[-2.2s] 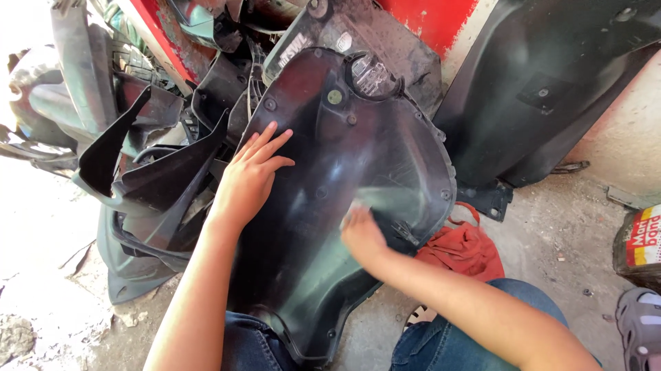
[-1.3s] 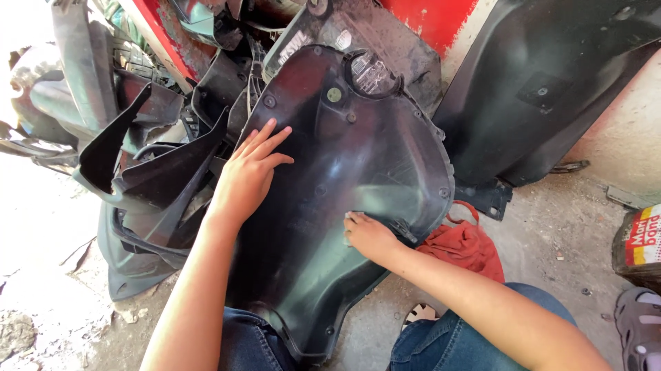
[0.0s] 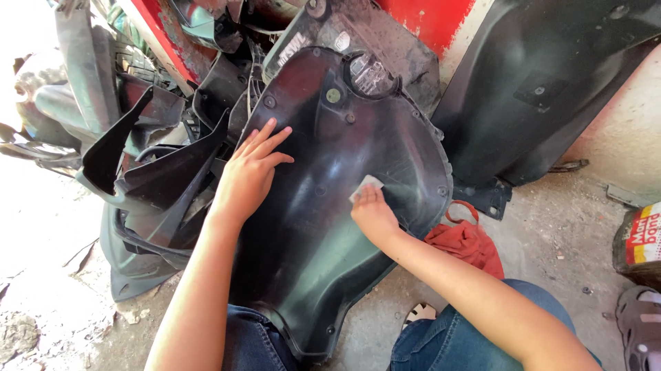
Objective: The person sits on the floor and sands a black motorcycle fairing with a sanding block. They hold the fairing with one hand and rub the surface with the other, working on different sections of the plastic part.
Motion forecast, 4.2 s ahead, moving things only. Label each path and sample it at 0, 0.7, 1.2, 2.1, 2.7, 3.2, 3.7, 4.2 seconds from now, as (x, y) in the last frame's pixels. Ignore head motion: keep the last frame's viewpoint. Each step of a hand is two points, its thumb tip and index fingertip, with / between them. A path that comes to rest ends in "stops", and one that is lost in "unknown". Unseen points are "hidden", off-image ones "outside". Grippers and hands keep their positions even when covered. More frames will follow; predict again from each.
small grey sanding block: (367, 188) (358, 217) (377, 184) (387, 211) (390, 192) (396, 213) (392, 213) (373, 225)
right hand: (362, 213)/(362, 198) (359, 238)/(359, 227) (373, 212)/(374, 202) (377, 233)/(379, 226) (386, 220)/(386, 213) (385, 238)/(387, 230) (383, 235)/(383, 230) (375, 239)/(370, 237)

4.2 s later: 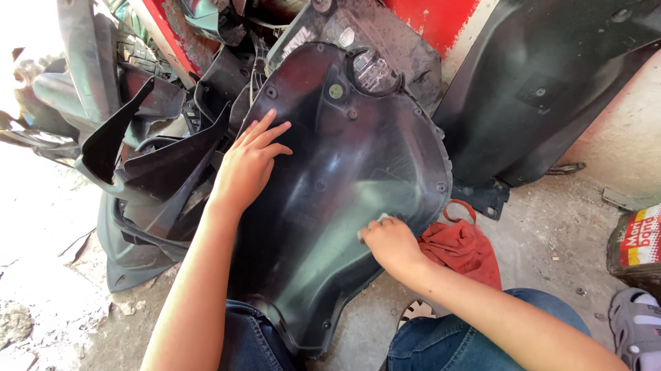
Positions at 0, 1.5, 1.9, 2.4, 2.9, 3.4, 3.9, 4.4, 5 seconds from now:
small grey sanding block: (373, 227) (415, 183) (432, 184) (413, 209) (422, 198) (425, 198) (420, 215) (403, 236) (387, 251)
left hand: (271, 159)/(287, 153) (257, 154)/(275, 148) (251, 152)/(272, 147) stops
right hand: (375, 241)/(370, 238) (424, 201)/(410, 191) (445, 200)/(431, 189) (419, 221)/(415, 211) (419, 224)/(423, 214) (420, 222)/(420, 211) (415, 238)/(413, 225) (405, 253)/(403, 237) (395, 263)/(391, 251)

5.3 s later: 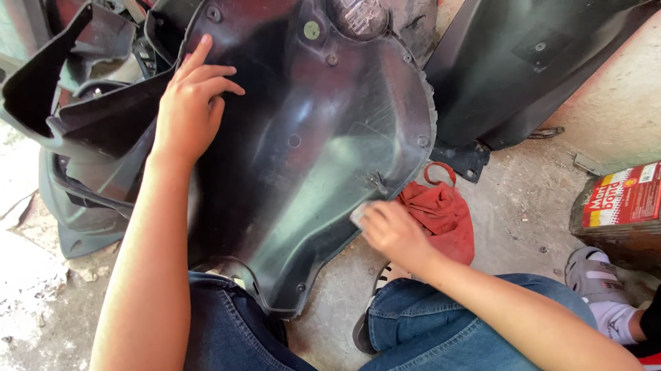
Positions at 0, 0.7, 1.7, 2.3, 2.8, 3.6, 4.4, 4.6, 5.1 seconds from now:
small grey sanding block: (362, 214) (362, 206) (344, 201) (336, 211) (348, 185) (331, 180) (330, 174) (335, 172) (338, 197)
large black motorcycle fairing: (302, 145) (307, 150) (303, 148) (308, 148) stops
left hand: (213, 99)/(237, 92) (237, 103)/(253, 84) (249, 110)/(263, 108) (248, 109)/(263, 111) (257, 118)/(267, 114) stops
right hand: (368, 233)/(362, 215) (367, 229)/(351, 205) (344, 224)/(336, 201) (333, 240)/(329, 215) (346, 211)/(337, 191) (342, 184)/(328, 176) (346, 196)/(335, 188) (350, 190)/(347, 183) (338, 215)/(333, 195)

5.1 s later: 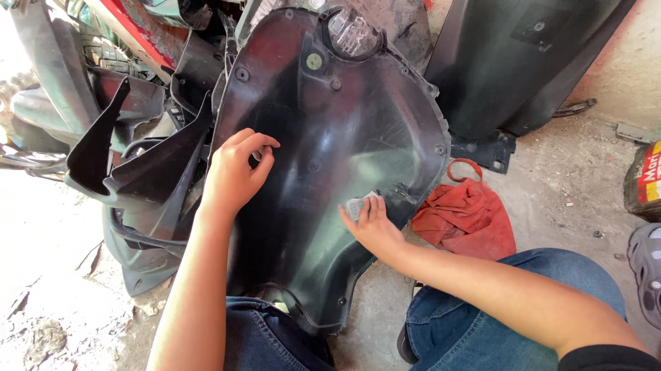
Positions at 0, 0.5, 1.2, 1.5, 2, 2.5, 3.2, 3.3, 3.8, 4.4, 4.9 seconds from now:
small grey sanding block: (360, 206) (363, 215) (360, 217) (368, 197) (359, 215) (375, 191) (351, 217) (361, 182) (356, 176) (340, 200) (331, 218)
large black motorcycle fairing: (321, 170) (321, 171) (322, 170) (323, 171) (326, 171) (330, 169) stops
right hand: (364, 223)/(355, 204) (363, 238)/(360, 219) (363, 239)/(356, 221) (365, 232)/(357, 211) (366, 235)/(354, 219) (365, 222)/(359, 203) (356, 231)/(346, 214) (361, 213)/(351, 194) (361, 205)/(344, 187) (345, 224)/(334, 208) (336, 235)/(328, 226)

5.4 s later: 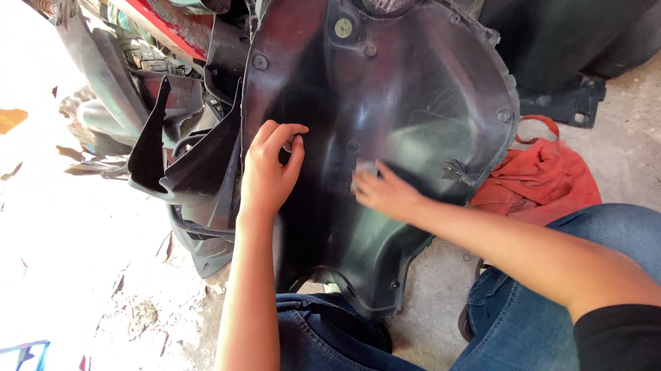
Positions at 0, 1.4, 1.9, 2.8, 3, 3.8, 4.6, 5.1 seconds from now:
small grey sanding block: (365, 173) (380, 192) (379, 184) (366, 153) (367, 151) (349, 129) (332, 166) (332, 162)
right hand: (371, 196)/(360, 187) (387, 213)/(374, 199) (382, 202)/(373, 190) (372, 180)/(359, 168) (370, 180)/(357, 167) (347, 157)/(339, 139) (329, 182)/(324, 160) (333, 181)/(328, 162)

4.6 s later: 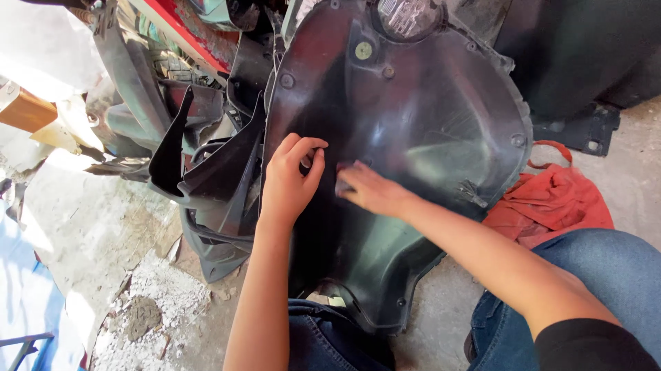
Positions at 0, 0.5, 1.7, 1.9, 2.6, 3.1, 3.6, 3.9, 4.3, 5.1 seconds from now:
small grey sanding block: (345, 180) (345, 176) (364, 179) (364, 181) (372, 184) (375, 202) (383, 215) (396, 188) (392, 204) (385, 239)
left hand: (320, 152)/(323, 144) (322, 152)/(325, 145) (323, 148)/(325, 145) (323, 149)/(326, 144) (322, 149)/(324, 145) (323, 148)/(325, 143) (325, 147)/(327, 143) (331, 150)/(334, 144) (334, 151)/(333, 148) (337, 150)/(333, 148)
right hand: (341, 196)/(337, 174) (345, 194)/(341, 176) (371, 204)/(359, 196) (374, 204)/(363, 193) (379, 207)/(367, 194) (381, 222)/(373, 208) (388, 234)/(381, 221) (396, 214)/(388, 198) (399, 225)/(388, 213) (392, 251)/(384, 241)

